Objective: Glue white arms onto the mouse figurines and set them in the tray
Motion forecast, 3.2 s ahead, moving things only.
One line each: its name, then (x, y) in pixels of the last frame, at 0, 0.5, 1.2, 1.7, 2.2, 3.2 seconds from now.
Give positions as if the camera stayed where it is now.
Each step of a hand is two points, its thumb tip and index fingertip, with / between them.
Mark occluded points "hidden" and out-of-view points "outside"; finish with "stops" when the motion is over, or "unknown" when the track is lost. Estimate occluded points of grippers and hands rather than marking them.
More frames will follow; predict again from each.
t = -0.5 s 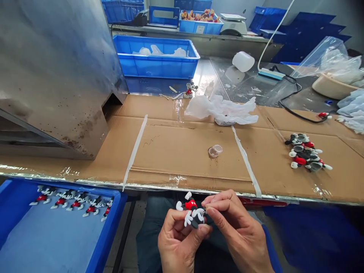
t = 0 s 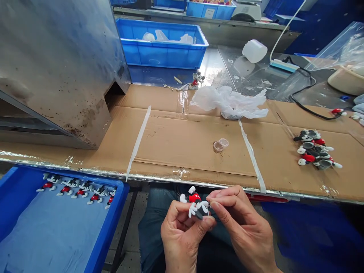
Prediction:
mouse figurine with red shorts: (197, 205) (197, 208) (199, 208) (200, 202) (204, 219) (214, 232)
left hand: (213, 215)/(198, 214) (215, 216)/(201, 218) (217, 217)/(201, 218) (216, 212)/(197, 206) (209, 221)/(195, 208) (223, 235)/(207, 224)
right hand: (214, 201)/(212, 205) (212, 205)/(210, 211) (214, 206)/(212, 207) (213, 194)/(213, 207) (219, 202)/(216, 214) (224, 207)/(226, 229)

